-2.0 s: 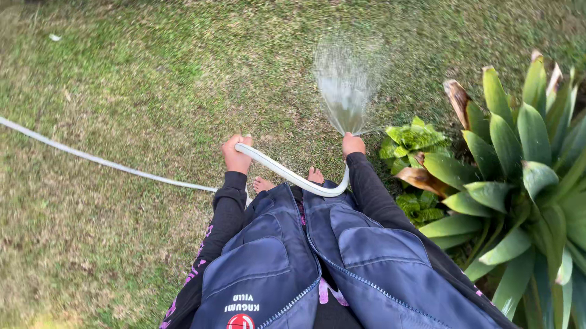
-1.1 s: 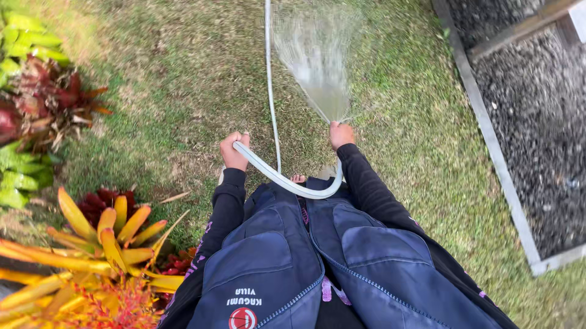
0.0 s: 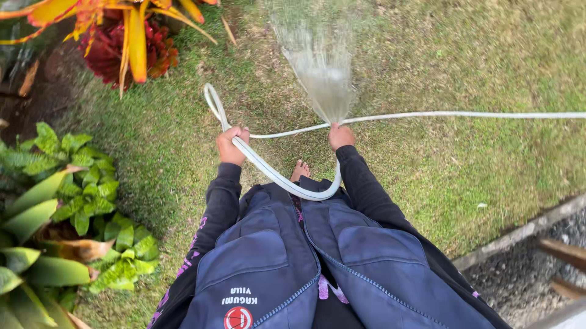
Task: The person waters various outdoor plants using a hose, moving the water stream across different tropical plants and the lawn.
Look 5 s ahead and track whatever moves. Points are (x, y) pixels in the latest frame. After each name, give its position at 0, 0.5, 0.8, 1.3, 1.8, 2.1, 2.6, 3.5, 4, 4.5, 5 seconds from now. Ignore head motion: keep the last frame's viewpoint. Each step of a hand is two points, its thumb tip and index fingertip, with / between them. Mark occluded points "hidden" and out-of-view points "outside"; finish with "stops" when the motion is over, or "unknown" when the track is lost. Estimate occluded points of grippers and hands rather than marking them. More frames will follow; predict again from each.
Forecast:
white garden hose: (285, 184) (267, 234) (273, 266) (291, 296) (318, 279) (327, 280) (325, 277) (326, 283) (333, 296) (324, 282) (326, 280)
left hand: (246, 130)/(240, 141) (204, 214)/(205, 226) (211, 261)/(215, 272) (230, 292)/(233, 302) (260, 279)/(264, 289) (270, 282)/(277, 290) (272, 295)/(280, 303) (273, 296)/(280, 307) (268, 303)/(277, 312) (272, 300)/(279, 307) (272, 295)/(280, 303)
right hand: (335, 122)/(337, 134) (277, 152)/(286, 156) (262, 191)/(273, 190) (284, 214)/(294, 218) (307, 192)/(314, 196) (299, 208)/(309, 215) (292, 207)/(302, 212) (291, 214)/(301, 220) (271, 230)/(276, 236) (290, 209)/(303, 217) (292, 210)/(303, 216)

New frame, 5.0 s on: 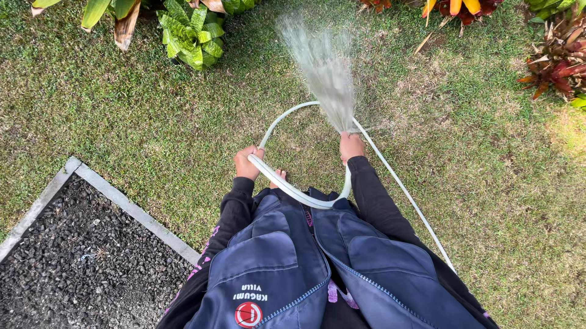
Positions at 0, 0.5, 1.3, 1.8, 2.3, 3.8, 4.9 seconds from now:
white garden hose: (295, 194) (294, 200) (299, 193) (310, 191) (316, 190) (304, 180) (306, 236)
left hand: (261, 150)/(256, 160) (261, 150)/(255, 161) (271, 149)/(266, 158) (290, 145)/(282, 152) (303, 142)/(293, 147) (319, 128)/(307, 129) (339, 184)/(328, 179)
right hand: (345, 132)/(342, 146) (334, 120)/(332, 132) (370, 148)/(366, 158) (387, 174)/(381, 184) (394, 188)/(384, 197) (393, 213)/(380, 217) (372, 299)/(362, 291)

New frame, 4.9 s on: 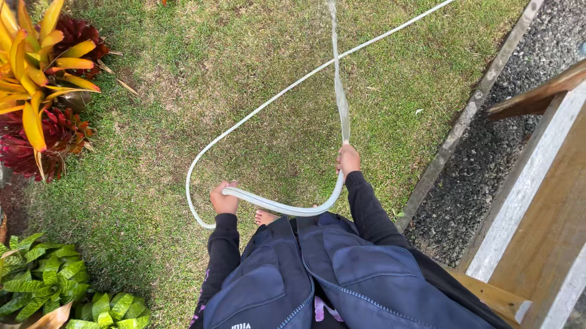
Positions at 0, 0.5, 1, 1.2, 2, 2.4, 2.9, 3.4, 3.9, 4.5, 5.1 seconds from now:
white garden hose: (288, 210) (320, 217) (316, 215) (309, 211) (291, 207) (285, 210) stops
left hand: (234, 181)/(230, 192) (274, 173)/(268, 183) (278, 170)/(271, 180) (270, 166)/(263, 176) (254, 163)/(246, 173) (244, 168)/(239, 178) (241, 170)/(236, 181) (242, 170)/(238, 181) (241, 170)/(237, 181) stops
right hand: (346, 143)/(340, 152) (392, 164)/(379, 176) (391, 169)/(378, 179) (389, 171)/(375, 178) (371, 163)/(359, 171) (358, 154)/(347, 164) (354, 151)/(343, 161) (355, 148)/(344, 158) (357, 144)/(345, 153) (357, 140)/(347, 149) (359, 138)/(348, 147)

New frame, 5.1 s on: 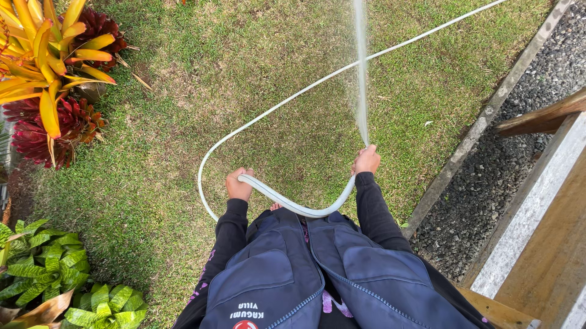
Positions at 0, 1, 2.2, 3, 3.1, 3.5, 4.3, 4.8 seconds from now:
white garden hose: (297, 208) (296, 210) (296, 210) (302, 204) (300, 204) (288, 203) (283, 215) (300, 239)
left hand: (251, 170)/(245, 182) (250, 172)/(246, 184) (252, 172)/(247, 183) (261, 161)/(254, 171) (261, 159)/(253, 169) (254, 157)/(246, 166) (250, 165)/(241, 174) (263, 187)/(255, 196)
right hand: (373, 146)/(361, 154) (369, 146)/(357, 156) (366, 146)/(355, 156) (389, 162)/(375, 167) (389, 164)/(375, 169) (378, 164)/(363, 170) (372, 181)/(358, 186) (389, 203)/(373, 207)

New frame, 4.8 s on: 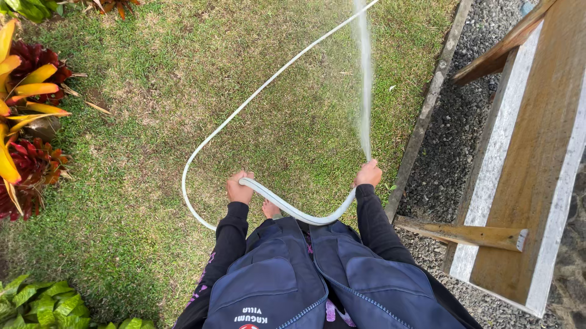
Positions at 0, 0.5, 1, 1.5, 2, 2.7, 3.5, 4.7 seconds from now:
white garden hose: (299, 215) (310, 251) (293, 252) (272, 245) (275, 249) (280, 250) stops
left hand: (251, 174)/(245, 184) (261, 212)/(255, 223) (246, 217)/(242, 228) (224, 216)/(219, 227) (228, 220)/(225, 230) (233, 219)/(228, 231) stops
right hand: (374, 160)/(360, 168) (371, 184)/(360, 195) (350, 185)/(341, 199) (334, 187)/(325, 201) (339, 193)/(329, 208) (347, 194)/(337, 209) (343, 193)/(333, 205) (352, 196)/(341, 208)

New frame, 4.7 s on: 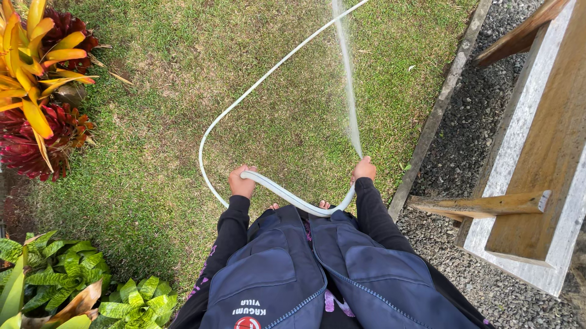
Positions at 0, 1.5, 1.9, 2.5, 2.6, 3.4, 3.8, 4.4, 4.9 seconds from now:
white garden hose: (298, 202) (300, 203) (300, 202) (300, 203) (300, 203) (292, 205) (280, 213) (283, 229) (288, 271)
left hand: (254, 167)/(249, 177) (255, 168)/(250, 179) (255, 168)/(250, 178) (254, 168)/(249, 178) (253, 167)/(248, 178) (247, 165)/(241, 175) (241, 172)/(234, 180) (243, 184)/(238, 191) (257, 214)/(248, 222)
right hand: (370, 156)/(358, 168) (378, 153)/(364, 162) (377, 151)/(364, 160) (379, 151)/(366, 158) (381, 152)/(369, 159) (383, 167)/(367, 172) (369, 185)/(356, 191) (373, 218)/(360, 219) (378, 259)/(363, 261)

